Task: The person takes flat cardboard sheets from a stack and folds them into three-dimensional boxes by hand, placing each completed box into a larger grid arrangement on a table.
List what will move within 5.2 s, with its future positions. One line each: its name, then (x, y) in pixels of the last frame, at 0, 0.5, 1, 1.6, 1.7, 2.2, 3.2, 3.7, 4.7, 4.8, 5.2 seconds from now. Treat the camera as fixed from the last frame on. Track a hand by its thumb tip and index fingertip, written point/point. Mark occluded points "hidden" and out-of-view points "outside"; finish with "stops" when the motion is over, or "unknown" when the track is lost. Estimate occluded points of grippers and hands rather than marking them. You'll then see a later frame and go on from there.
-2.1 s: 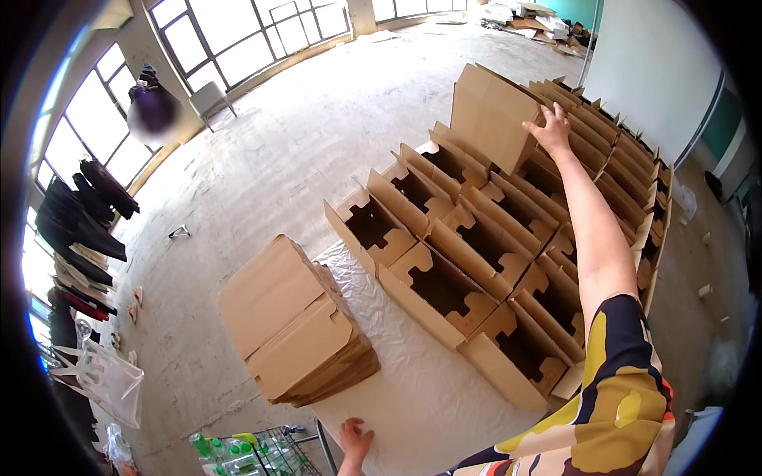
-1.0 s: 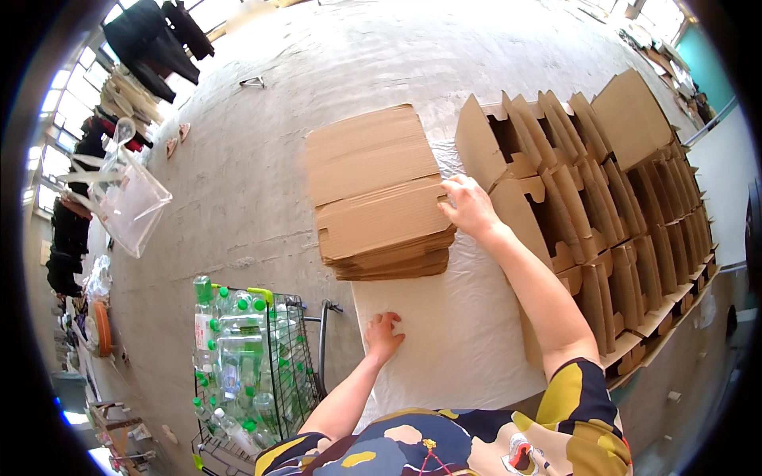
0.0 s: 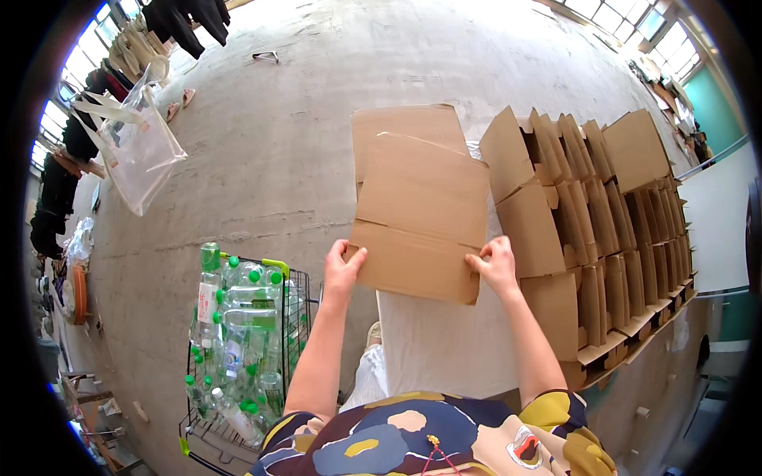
brown cardboard box: (419, 220) (448, 286) (476, 306) (488, 313) (492, 319) (493, 320) (490, 315) (468, 320) (449, 307) (450, 307) (447, 292)
left hand: (362, 242)/(356, 238) (410, 351)/(417, 328) (450, 400)/(464, 380) (459, 396)/(470, 372) (464, 399)/(474, 375) (474, 399)/(479, 371) (465, 399)/(471, 387) (448, 400)/(464, 383) (463, 408)/(467, 388) (464, 408)/(471, 388) (496, 416)/(516, 401)
right hand: (468, 258)/(484, 257) (461, 342)/(467, 328) (485, 353)/(478, 349) (496, 349)/(503, 348) (502, 352)/(512, 348) (511, 346)/(532, 327) (496, 365)/(491, 358) (456, 367)/(445, 348) (461, 339)/(460, 326) (460, 339)/(459, 326) (453, 342)/(452, 330)

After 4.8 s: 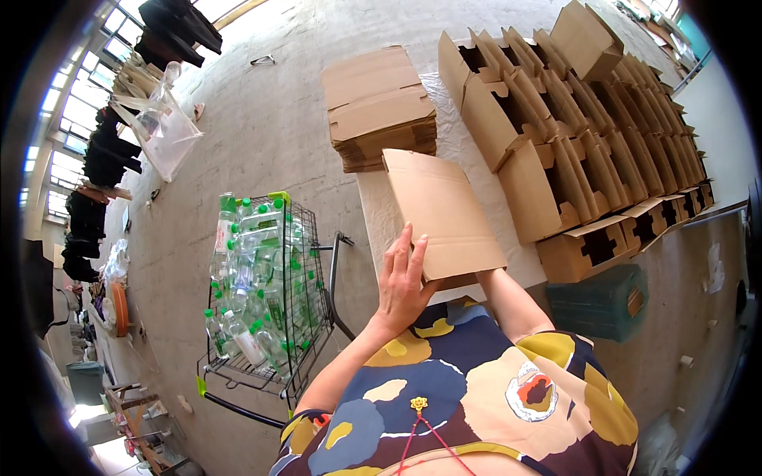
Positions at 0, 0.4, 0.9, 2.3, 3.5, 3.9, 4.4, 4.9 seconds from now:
brown cardboard box: (441, 217) (435, 201) (431, 205) (407, 186) (423, 213) stops
left hand: (435, 275)/(425, 236) (472, 284)/(482, 253) (463, 275)/(467, 241) (408, 225)/(407, 221) (431, 279)/(433, 271) (447, 271)/(439, 263) (440, 261)/(438, 233) (446, 273)/(440, 231)
right hand: (454, 244)/(452, 233) (447, 248)/(445, 237) (450, 233)/(448, 224) (452, 261)/(449, 257) (453, 192)/(459, 192) (453, 193)/(458, 192) (450, 193)/(456, 191) (452, 194)/(455, 164)

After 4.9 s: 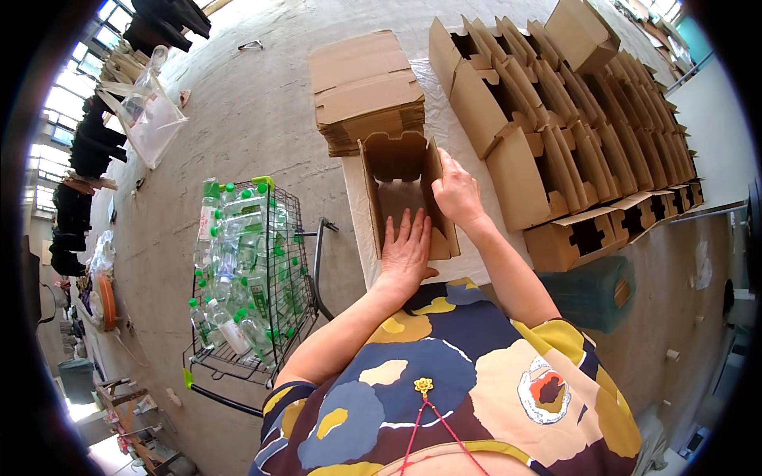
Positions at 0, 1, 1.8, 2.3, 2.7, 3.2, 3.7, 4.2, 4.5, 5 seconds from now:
brown cardboard box: (406, 196) (401, 194) (416, 203) (414, 205) (414, 209) (410, 215) stops
left hand: (432, 259)/(426, 217) (359, 256)/(389, 226) (395, 246)/(396, 238) (387, 233)/(384, 213) (381, 225)/(362, 196) (375, 221)/(363, 193) (376, 221)/(365, 193) (376, 220)/(367, 192) (372, 221)/(356, 194) (364, 239)/(349, 227)
right hand: (439, 180)/(442, 150) (455, 163)/(454, 153) (473, 191)/(481, 207) (470, 195)/(476, 203) (463, 213)/(466, 199) (459, 221)/(475, 185) (421, 237)/(437, 197) (421, 247)/(429, 205) (423, 243)/(431, 203) (455, 180)/(460, 162)

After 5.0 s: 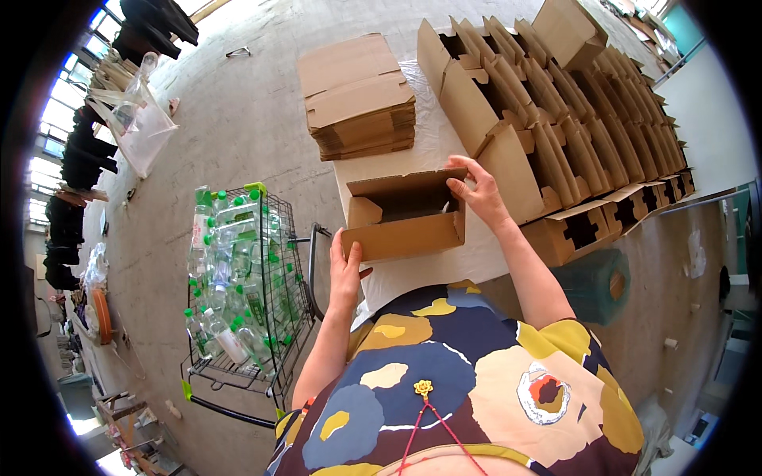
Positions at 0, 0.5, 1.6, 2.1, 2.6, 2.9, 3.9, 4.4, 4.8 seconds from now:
brown cardboard box: (405, 215) (411, 198) (407, 189) (411, 195) (417, 195) (430, 200) (422, 200) (408, 203) (403, 207)
left hand: (359, 242)/(343, 230) (375, 176)/(364, 152) (426, 241)/(406, 215) (412, 226)/(376, 191) (402, 218)/(390, 173) (414, 222)/(397, 181) (403, 223)/(370, 190) (375, 209)/(355, 179) (367, 200)/(352, 181)
right hand: (448, 179)/(452, 161) (458, 202)/(460, 190) (452, 206)/(452, 184) (451, 202)/(450, 183) (436, 209)/(451, 179) (455, 187)/(478, 140) (436, 156)/(450, 156) (441, 170)/(460, 177) (434, 186)/(445, 164)

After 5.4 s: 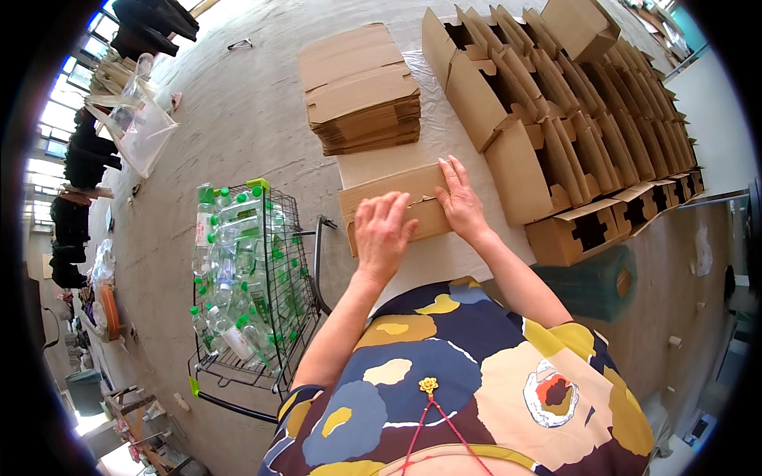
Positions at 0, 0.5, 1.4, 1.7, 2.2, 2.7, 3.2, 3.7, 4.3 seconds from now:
brown cardboard box: (399, 208) (410, 221) (410, 226) (411, 224) (413, 220) stops
left hand: (413, 224)/(401, 194) (424, 251)/(417, 225) (423, 256)/(420, 241) (423, 252)/(419, 240) (428, 245)/(431, 236) (429, 238)/(425, 240) (420, 231)/(416, 233) (427, 237)/(438, 224) (431, 239)/(447, 229)
right hand: (436, 190)/(442, 162) (468, 201)/(465, 199) (456, 242)/(438, 237) (457, 242)/(435, 238) (458, 242)/(450, 238) (466, 237)/(457, 232) (468, 237)/(467, 227) (466, 242)/(458, 221) (458, 250)/(466, 221)

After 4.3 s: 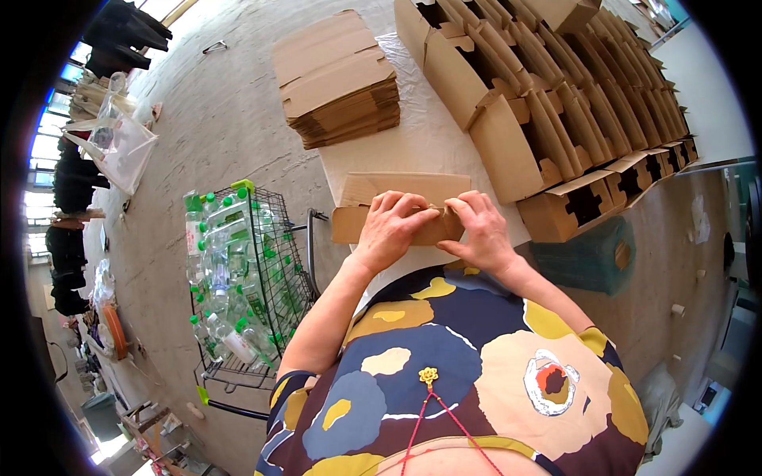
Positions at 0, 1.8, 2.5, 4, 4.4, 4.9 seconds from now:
left hand: (418, 225)/(434, 213) (328, 196)/(336, 182) (332, 188)/(337, 171) (313, 202)/(320, 192) (325, 213)/(324, 201) (357, 212)/(349, 207)
right hand: (448, 234)/(453, 204) (450, 178)/(454, 149) (460, 178)/(464, 158) (455, 169)/(448, 166) (441, 176)/(443, 156) (433, 175)/(437, 157)

